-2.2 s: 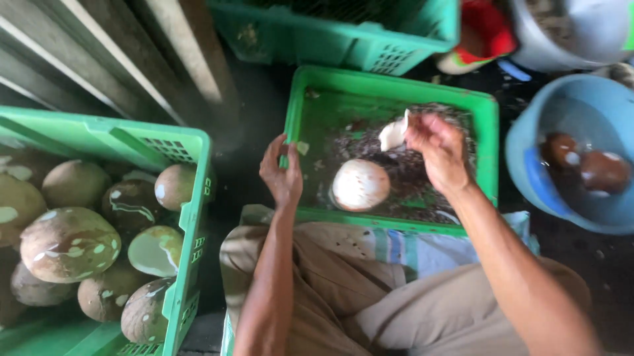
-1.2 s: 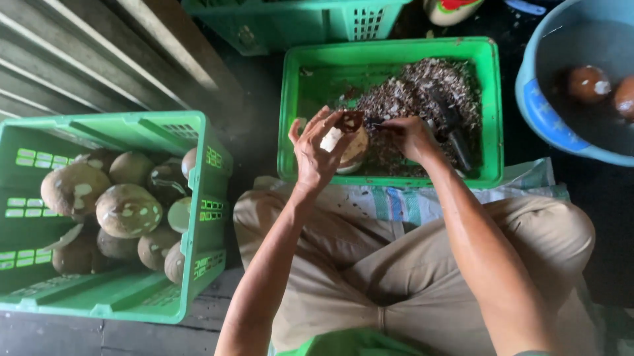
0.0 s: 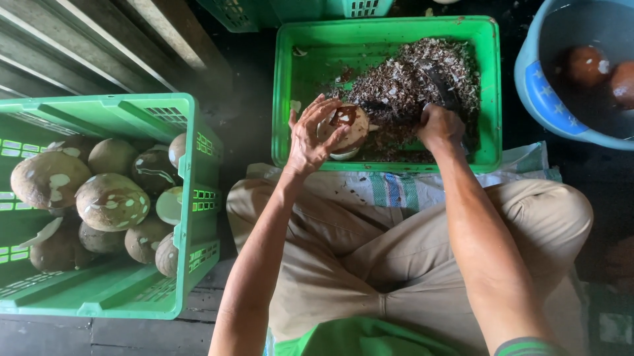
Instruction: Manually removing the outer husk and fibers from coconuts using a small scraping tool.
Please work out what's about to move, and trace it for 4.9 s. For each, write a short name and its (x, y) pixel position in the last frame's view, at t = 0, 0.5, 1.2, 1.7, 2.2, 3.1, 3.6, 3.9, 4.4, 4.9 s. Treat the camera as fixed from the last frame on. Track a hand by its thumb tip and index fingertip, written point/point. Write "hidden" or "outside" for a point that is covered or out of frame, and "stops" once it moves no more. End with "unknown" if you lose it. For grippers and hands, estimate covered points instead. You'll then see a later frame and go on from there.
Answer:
black-handled scraping tool: (377, 106) (377, 106) (379, 107) (364, 110) (358, 103) (321, 107) (329, 103) (319, 113) (319, 109) (318, 102)
left hand: (352, 129)/(342, 103) (354, 130)/(341, 104) (359, 134)/(347, 107) (362, 130)/(348, 107) (364, 129)/(349, 105) (365, 131)/(354, 130) (360, 130)/(345, 111) (359, 129)/(348, 120) (358, 124)/(347, 109) (362, 121)/(348, 100)
right hand: (421, 125)/(424, 124) (399, 122)/(406, 111) (409, 121)/(408, 103) (369, 120)/(370, 105) (368, 109)/(367, 101) (350, 110)/(347, 107) (352, 105)/(351, 105) (343, 115)/(342, 113) (345, 106)/(343, 106) (343, 103)/(340, 103)

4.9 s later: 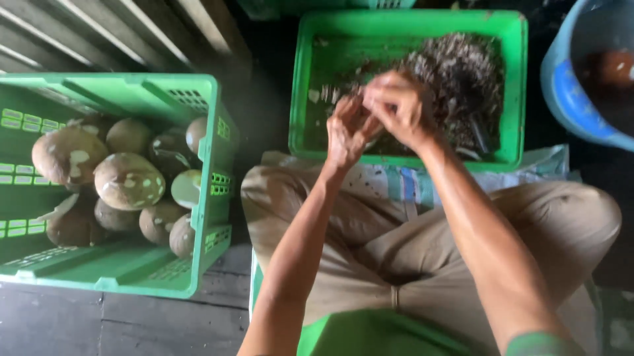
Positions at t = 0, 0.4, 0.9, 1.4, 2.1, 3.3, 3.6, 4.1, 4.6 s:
black-handled scraping tool: (347, 93) (377, 77) (397, 107) (354, 113) (352, 106) (354, 98) (359, 89) (373, 98) (388, 106)
left hand: (384, 116)/(370, 96) (381, 122)/(368, 101) (371, 121)/(358, 98) (382, 127)/(369, 107) (380, 120)/(369, 101) (384, 123)/(367, 106) (386, 123)/(368, 105) (374, 127)/(356, 98) (383, 131)/(366, 99)
right hand: (365, 99)/(361, 99) (382, 83)/(380, 78) (392, 106)/(387, 105) (374, 117)/(371, 111) (371, 111)/(369, 109) (371, 100)/(367, 100) (371, 96)/(370, 94) (382, 102)/(378, 103) (389, 106)/(386, 108)

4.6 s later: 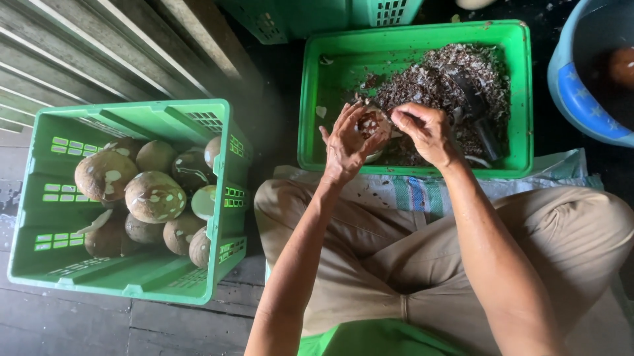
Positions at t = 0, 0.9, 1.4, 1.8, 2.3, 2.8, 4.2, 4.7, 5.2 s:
broad brown-skinned coconut piece: (369, 126) (364, 128) (359, 132) (362, 127) (366, 124) (363, 128) (391, 93) (435, 77) (479, 62)
black-handled scraping tool: (388, 114) (363, 113) (345, 114) (348, 111) (355, 104) (347, 120) hidden (417, 119) (417, 119)
left hand: (384, 138)/(367, 108) (378, 135)/(365, 120) (374, 137)/(366, 122) (379, 134)/(367, 124) (379, 136)/(364, 115) (377, 137)/(367, 122) (404, 115)/(389, 82) (312, 131)/(296, 115) (305, 124)/(293, 111)
right hand: (389, 113)/(386, 115) (379, 118)/(374, 115) (364, 114)/(360, 112) (369, 115)/(366, 114) (369, 105)/(365, 104) (368, 116)/(365, 115) (383, 99)/(384, 99) outside/(629, 94) (599, 58)/(600, 51)

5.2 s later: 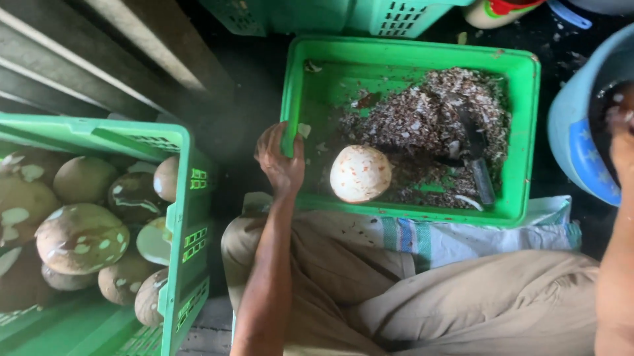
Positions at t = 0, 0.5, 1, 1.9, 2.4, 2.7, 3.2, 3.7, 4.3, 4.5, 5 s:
broad brown-skinned coconut piece: (517, 113) (566, 101) hidden hidden hidden hidden hidden hidden hidden hidden hidden
thin pointed coconut piece: (397, 168) (397, 168) (397, 168) (381, 155) (440, 119) (579, 108) hidden hidden hidden hidden hidden
small white coconut chunk: (454, 149) (454, 149) (454, 149) (454, 149) (454, 149) (454, 149) (466, 141) (473, 145) (471, 141) (474, 144) (430, 128)
left hand: (298, 140)/(286, 123) (306, 143)/(298, 127) (308, 136)/(300, 124) (303, 134)/(296, 123) (303, 135)/(296, 123) (304, 139)/(298, 125) (319, 152)/(313, 133) (322, 145)/(321, 131) (325, 146)/(317, 132) (325, 146)/(316, 131) (337, 127)/(333, 117)
right hand: (617, 110)/(619, 101) (574, 102)/(587, 88) outside (400, 156)/(421, 169) (438, 132)/(436, 97) (586, 105)/(583, 93) (474, 147)/(471, 140) (469, 153)/(482, 149) (470, 147)/(469, 139) (474, 148)/(471, 143) (451, 125)/(452, 117)

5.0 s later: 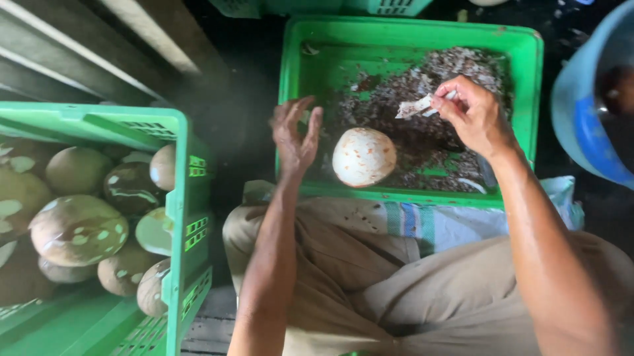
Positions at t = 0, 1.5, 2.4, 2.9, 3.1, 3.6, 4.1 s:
small white coconut chunk: (414, 107) (406, 97) (544, 102) (599, 105) outside hidden hidden
narrow white coconut sliver: (440, 104) (368, 99) (368, 99) (368, 99) (368, 99) (368, 99) (355, 101)
left hand: (320, 110)/(316, 99) (341, 126)/(333, 106) (323, 111)/(312, 99) (320, 116)/(311, 101) (318, 125)/(311, 105) (318, 132)/(311, 113) (321, 130)/(309, 112)
right hand: (436, 103)/(437, 94) (412, 110)/(412, 98) (614, 120)/(633, 148) (600, 110)/(601, 112) outside outside (362, 114)/(367, 105)

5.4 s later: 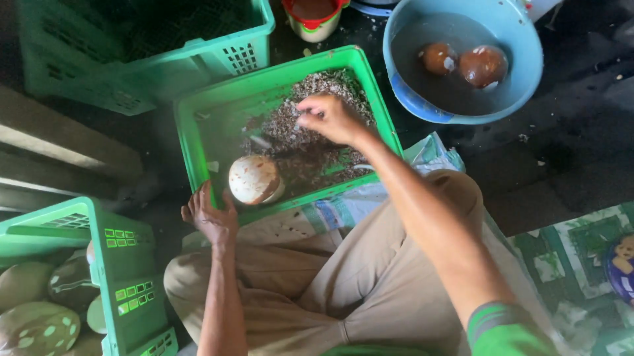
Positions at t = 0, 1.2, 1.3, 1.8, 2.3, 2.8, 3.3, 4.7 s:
black-handled scraping tool: (313, 151) (313, 151) (313, 151) (314, 144) (288, 160) (281, 155) (249, 154) (245, 159)
left hand: (229, 194)/(211, 179) (242, 197)/(220, 178) (244, 196)/(226, 180) (247, 197)/(221, 174) (286, 191)/(245, 154) (289, 184)/(246, 152) (288, 182)/(250, 157) (291, 188)/(254, 154)
right hand: (299, 121)/(296, 109) (346, 156)/(343, 147) (359, 153)/(356, 146) (320, 155)/(318, 139) (289, 167)/(294, 155) (283, 156)/(281, 149) (260, 162)/(261, 160) (256, 167)/(259, 166)

